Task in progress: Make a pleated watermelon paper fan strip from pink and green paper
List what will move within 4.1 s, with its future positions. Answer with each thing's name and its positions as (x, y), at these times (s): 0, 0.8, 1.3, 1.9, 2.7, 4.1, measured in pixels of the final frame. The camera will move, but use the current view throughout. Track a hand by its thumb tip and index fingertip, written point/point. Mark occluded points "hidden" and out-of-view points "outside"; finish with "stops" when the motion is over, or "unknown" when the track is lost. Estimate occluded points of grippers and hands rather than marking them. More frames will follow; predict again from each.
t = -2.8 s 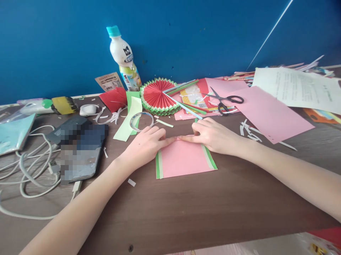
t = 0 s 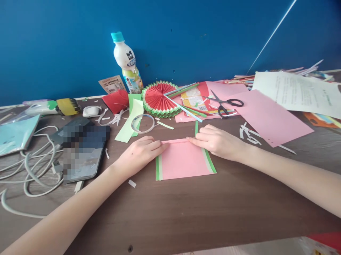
pink paper sheet with green edges: (184, 159) (185, 159) (187, 162) (178, 134) stops
left hand: (157, 147)/(168, 146) (161, 146)/(165, 146) (166, 144)/(171, 142) (167, 127)/(167, 129) (169, 140)/(167, 144) (166, 144)/(167, 145)
right hand: (199, 139)/(189, 140) (207, 143)/(198, 146) (196, 138)/(193, 138) (194, 117)/(191, 123) (186, 141)/(190, 141) (187, 144)/(190, 143)

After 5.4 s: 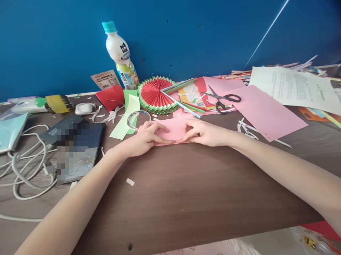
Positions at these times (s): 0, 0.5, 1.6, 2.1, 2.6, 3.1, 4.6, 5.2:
pink paper sheet with green edges: (173, 131) (175, 131) (176, 129) (173, 130) (172, 155) (178, 151) (181, 156) (180, 154)
left hand: (163, 141)/(173, 146) (158, 141)/(171, 145) (164, 140)/(164, 143) (158, 120)/(156, 124) (158, 140)/(162, 141) (163, 138)/(165, 140) (162, 143)/(175, 141) (170, 141)/(175, 139)
right hand: (184, 142)/(177, 145) (194, 139)/(185, 143) (193, 140)/(195, 140) (194, 110)/(192, 112) (195, 121)/(193, 125) (192, 126)/(191, 129) (194, 135)/(179, 138) (188, 135)/(177, 137)

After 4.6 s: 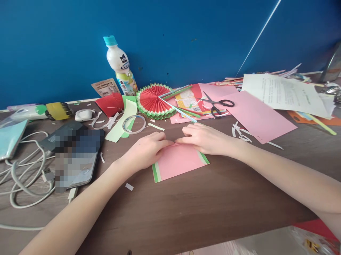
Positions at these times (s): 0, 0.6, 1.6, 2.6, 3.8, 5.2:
pink paper sheet with green edges: (180, 160) (179, 158) (179, 158) (180, 160) (176, 147) (175, 141)
left hand: (161, 147)/(173, 145) (168, 146)/(173, 144) (153, 148)/(166, 151) (158, 147)/(156, 151) (158, 139)/(160, 142) (165, 148)/(165, 150)
right hand: (191, 139)/(177, 142) (185, 139)/(175, 142) (198, 138)/(186, 146) (190, 141)/(187, 140) (188, 134)/(188, 134) (187, 145)/(187, 147)

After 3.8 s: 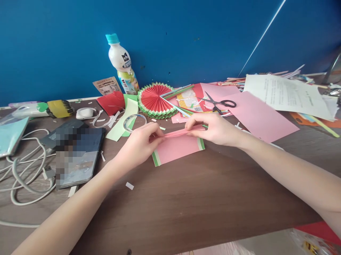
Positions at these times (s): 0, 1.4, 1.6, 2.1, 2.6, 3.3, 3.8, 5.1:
pink paper sheet with green edges: (177, 147) (176, 140) stops
left hand: (159, 139)/(161, 141) (166, 148)/(166, 150) (165, 147)/(165, 149) (163, 149)/(162, 149) (163, 151)/(162, 150) (162, 151)/(162, 150) (164, 150)/(170, 151) (154, 153)/(156, 157)
right hand: (190, 134)/(189, 134) (188, 145)/(188, 147) (189, 146)/(189, 147) (189, 147)/(187, 147) (189, 147)/(186, 147) (189, 147)/(184, 147) (189, 144)/(175, 154) (197, 147)/(194, 149)

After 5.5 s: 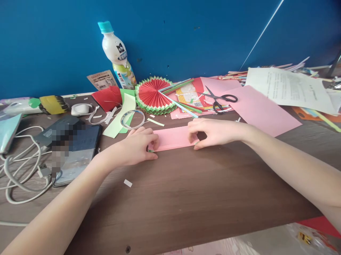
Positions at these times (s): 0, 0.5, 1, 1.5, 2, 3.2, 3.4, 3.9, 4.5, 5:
pink paper sheet with green edges: (173, 138) (172, 135) (177, 144) (175, 148) (175, 148) (176, 151) stops
left hand: (155, 154)/(152, 151) (153, 141)/(153, 144) (154, 134)/(152, 139) (151, 141)/(152, 141) (158, 138)/(158, 142) (163, 141)/(166, 145) (163, 141)/(167, 145) (159, 143)/(166, 147) (156, 145)/(165, 149) (156, 147)/(167, 149)
right hand: (195, 148)/(195, 145) (195, 137)/(190, 138) (192, 129)/(187, 130) (191, 134)/(189, 136) (190, 135)/(190, 136) (184, 136)/(181, 143) (184, 136)/(180, 143) (189, 137)/(182, 144) (197, 135)/(183, 145) (197, 135)/(183, 146)

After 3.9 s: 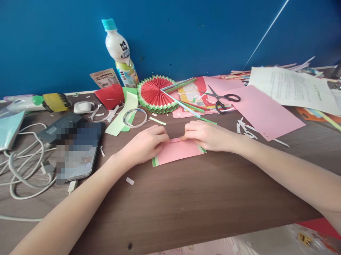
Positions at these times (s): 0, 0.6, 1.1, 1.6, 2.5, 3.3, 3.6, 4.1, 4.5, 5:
pink paper sheet with green edges: (178, 150) (178, 150) (178, 152) (178, 152) (178, 151) (180, 135) (181, 141) (178, 137) stops
left hand: (161, 141)/(168, 146) (158, 143)/(167, 148) (158, 146)/(169, 147) (159, 144)/(160, 145) (156, 148)/(161, 147) (158, 146)/(164, 147) (163, 153)/(173, 149) (166, 142)/(170, 145) stops
right hand: (191, 135)/(184, 142) (200, 134)/(185, 144) (199, 134)/(185, 145) (197, 136)/(192, 146) (195, 139)/(188, 137) (198, 136)/(196, 140) (201, 144)/(184, 144) (190, 139)/(187, 140) stops

